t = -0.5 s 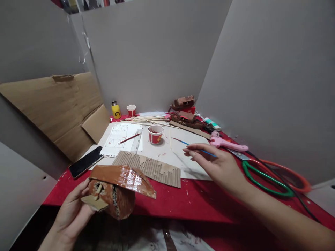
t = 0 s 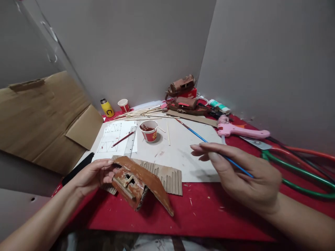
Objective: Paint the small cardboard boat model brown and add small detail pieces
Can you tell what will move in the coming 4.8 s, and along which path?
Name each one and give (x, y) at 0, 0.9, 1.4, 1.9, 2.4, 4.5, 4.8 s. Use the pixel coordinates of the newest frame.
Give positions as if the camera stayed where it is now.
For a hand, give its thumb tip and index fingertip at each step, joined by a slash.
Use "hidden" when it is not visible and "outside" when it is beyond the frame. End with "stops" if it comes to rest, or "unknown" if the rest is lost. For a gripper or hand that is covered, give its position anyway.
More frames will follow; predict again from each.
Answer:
brown cardboard boat model: (139, 185) (104, 165) (113, 166) (121, 167) (129, 167) stops
blue paintbrush: (210, 145) (227, 140) (224, 146) (218, 156) (213, 156) (204, 157) (208, 148)
left hand: (116, 165)/(116, 165) (117, 149)/(118, 152) (152, 183)/(158, 185) (149, 169)/(144, 178) (143, 147)/(151, 135) (100, 176)/(96, 158) (99, 174)/(96, 159)
right hand: (207, 157)/(200, 145) (221, 145)/(210, 136) (218, 151)/(206, 145) (216, 159)/(202, 154) (211, 161)/(199, 156) (200, 162)/(194, 153) (207, 148)/(199, 138)

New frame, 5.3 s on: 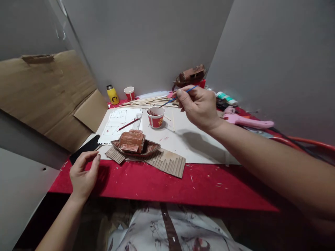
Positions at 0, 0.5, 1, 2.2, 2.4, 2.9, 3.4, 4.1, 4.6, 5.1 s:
brown cardboard boat model: (134, 145) (134, 145) (134, 145) (134, 145) (137, 148) (137, 148) (134, 142) (129, 125) (135, 123) (136, 123)
blue paintbrush: (177, 98) (164, 107) (160, 107) (164, 102) (167, 103) (165, 103) (171, 100) (180, 102) (199, 99) (189, 105)
left hand: (99, 157)/(99, 155) (111, 165)/(115, 162) (105, 145)/(107, 143) (120, 141)/(117, 141) (113, 144)/(116, 141) (113, 150)/(121, 149) (115, 144)/(117, 144) (115, 137)/(113, 136) (120, 136)/(120, 134) (122, 136)/(121, 134)
right hand: (177, 92)/(174, 99) (162, 102)/(162, 107) (159, 105)/(161, 111) (164, 98)/(166, 101) (166, 100)/(167, 101) (166, 100)/(165, 101) (172, 93)/(171, 98) (204, 91)/(199, 96) (222, 89)/(206, 98) (209, 98)/(198, 104)

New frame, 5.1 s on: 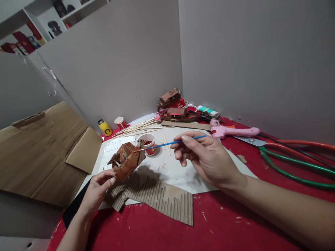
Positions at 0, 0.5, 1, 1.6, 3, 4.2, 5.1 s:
brown cardboard boat model: (128, 160) (128, 160) (127, 161) (118, 163) (125, 162) (128, 160) (130, 163)
blue paintbrush: (169, 144) (164, 149) (160, 155) (164, 139) (174, 131) (168, 146) (167, 141)
left hand: (115, 179)/(115, 176) (116, 178)/(114, 176) (116, 179)/(115, 176) (112, 184)/(115, 177) (119, 185)/(120, 178) (122, 187)/(125, 177) (123, 189)/(126, 181)
right hand: (182, 137)/(177, 140) (178, 144)/(172, 147) (173, 148)/(167, 151) (182, 135)/(174, 134) (194, 123)/(182, 132) (187, 134)/(177, 140) (183, 135)/(176, 138)

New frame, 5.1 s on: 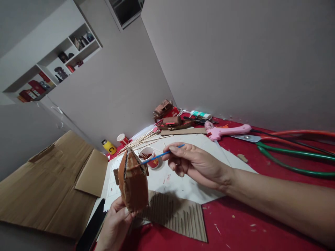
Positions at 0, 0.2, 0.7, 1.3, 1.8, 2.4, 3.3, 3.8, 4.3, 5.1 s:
brown cardboard boat model: (132, 181) (131, 181) (131, 179) (132, 179) (130, 179) (131, 180) (130, 172) (127, 174) (131, 178) (132, 180)
blue paintbrush: (158, 156) (155, 166) (159, 153) (159, 149) (157, 159) (157, 159) (161, 156) (160, 147) (157, 147) (157, 145)
left hand: (129, 209)/(132, 200) (129, 209)/(131, 199) (128, 209)/(131, 201) (129, 208)/(131, 198) (128, 208)/(131, 197) (128, 208)/(129, 197) (128, 200)/(127, 196) (126, 203)/(127, 195) (128, 207)/(129, 198) (130, 210)/(131, 201)
right hand: (169, 149)/(165, 152) (169, 151)/(164, 156) (172, 146)/(166, 148) (173, 143)/(167, 144) (170, 149)/(165, 152) (170, 150)/(164, 153) (171, 154)/(162, 155) (173, 142)/(168, 144) (171, 143)/(164, 143) (171, 143)/(165, 143)

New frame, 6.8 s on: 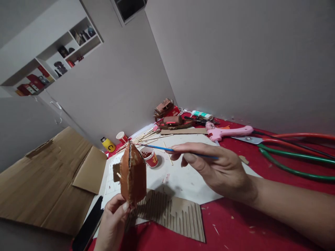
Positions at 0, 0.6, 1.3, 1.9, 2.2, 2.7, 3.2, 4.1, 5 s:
blue paintbrush: (173, 151) (160, 177) (164, 161) (157, 173) (161, 145) (155, 161) (157, 154) (160, 153) (156, 160)
right hand: (183, 157)/(173, 151) (176, 184)/(161, 180) (175, 164)/(164, 161) (169, 170)/(160, 170) (175, 143)/(167, 142) (169, 154)/(162, 156) (170, 148)/(164, 152) (171, 150)/(163, 152) (169, 160)/(160, 157)

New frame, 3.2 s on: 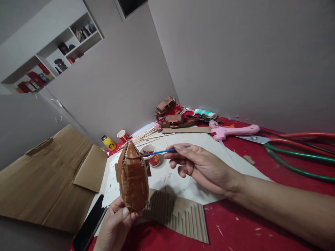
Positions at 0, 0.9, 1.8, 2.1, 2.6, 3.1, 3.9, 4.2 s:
brown cardboard boat model: (133, 177) (133, 175) (132, 175) (130, 176) (129, 175) (123, 173) (126, 171) (127, 172)
blue paintbrush: (160, 153) (164, 152) (159, 159) (159, 162) (160, 159) (168, 142) (160, 156) (158, 161)
left hand: (128, 207)/(131, 201) (129, 208)/(132, 199) (129, 207)/(131, 197) (129, 206)/(130, 197) (127, 206)/(128, 198) (122, 202)/(123, 194) stops
right hand: (174, 146)/(167, 151) (175, 149)/(166, 151) (173, 159)/(163, 156) (169, 163)/(161, 160) (169, 159)/(164, 164) (176, 142)/(171, 142) (176, 156)/(169, 151) (173, 166)/(159, 162)

